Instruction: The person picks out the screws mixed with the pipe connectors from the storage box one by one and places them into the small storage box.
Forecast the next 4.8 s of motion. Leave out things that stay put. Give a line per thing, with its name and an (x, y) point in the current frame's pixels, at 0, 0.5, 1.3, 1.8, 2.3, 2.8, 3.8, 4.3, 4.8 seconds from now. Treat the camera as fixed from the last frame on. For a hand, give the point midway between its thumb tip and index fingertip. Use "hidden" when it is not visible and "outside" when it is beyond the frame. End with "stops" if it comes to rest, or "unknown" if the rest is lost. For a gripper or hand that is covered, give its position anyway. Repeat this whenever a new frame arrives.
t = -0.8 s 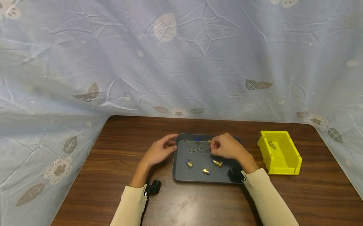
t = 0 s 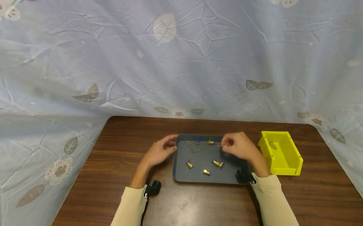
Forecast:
thin metal screw: (220, 146) (230, 143) (249, 142) (257, 142) (269, 142) (274, 143) hidden hidden hidden
right hand: (216, 145) (226, 143) (245, 143) (252, 142) (262, 141) (267, 141) (266, 139) (257, 136) (241, 137)

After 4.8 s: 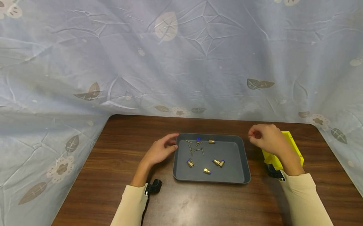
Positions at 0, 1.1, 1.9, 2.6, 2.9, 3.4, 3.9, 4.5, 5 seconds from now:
thin metal screw: (202, 151) (202, 151) (202, 151) (203, 152) (203, 153) (204, 151) (209, 147) (219, 144) (228, 143)
right hand: (242, 136) (208, 141) (195, 148) (199, 150) (201, 150) (204, 149) (208, 147) (217, 144) (226, 143)

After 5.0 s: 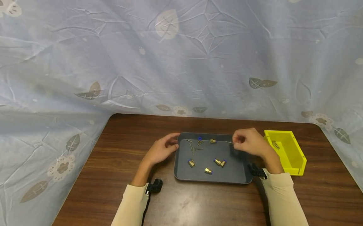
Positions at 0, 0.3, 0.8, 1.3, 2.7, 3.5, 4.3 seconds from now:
thin metal screw: (230, 143) (234, 142) (243, 139) (258, 137) hidden hidden hidden
right hand: (227, 143) (232, 143) (240, 141) (253, 139) (273, 137) (262, 134) (238, 135)

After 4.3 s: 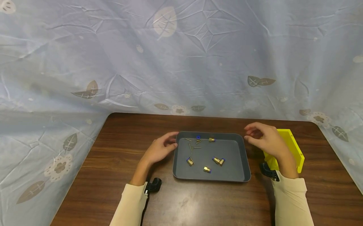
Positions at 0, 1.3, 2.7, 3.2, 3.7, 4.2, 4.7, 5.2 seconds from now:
thin metal screw: (197, 148) (197, 148) (197, 149) (197, 151) (200, 149) (207, 147) (214, 146) (222, 144)
right hand: (236, 133) (208, 137) (193, 148) (194, 149) (197, 147) (204, 147) (210, 146) (217, 144)

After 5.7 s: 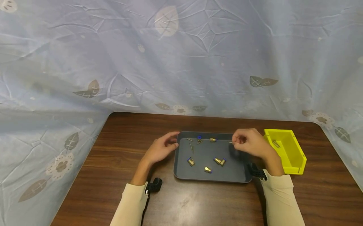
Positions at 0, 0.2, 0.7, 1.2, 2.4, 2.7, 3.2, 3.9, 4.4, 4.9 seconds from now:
thin metal screw: (231, 143) (236, 141) (248, 138) (264, 136) hidden hidden hidden hidden hidden hidden
right hand: (227, 143) (231, 142) (243, 138) (258, 137) (272, 135) (271, 134) (257, 132) (241, 134) (236, 135) (231, 136)

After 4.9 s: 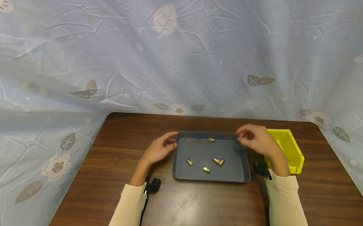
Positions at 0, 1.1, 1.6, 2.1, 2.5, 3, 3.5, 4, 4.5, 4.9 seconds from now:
thin metal screw: (197, 143) (197, 143) (197, 143) (197, 143) (197, 143) (199, 143) (200, 143) (203, 146) (204, 150) (206, 148)
right hand: (230, 136) (217, 140) (213, 141) (205, 142) (198, 143) (193, 144) (194, 144) (199, 146) (200, 148) (202, 148)

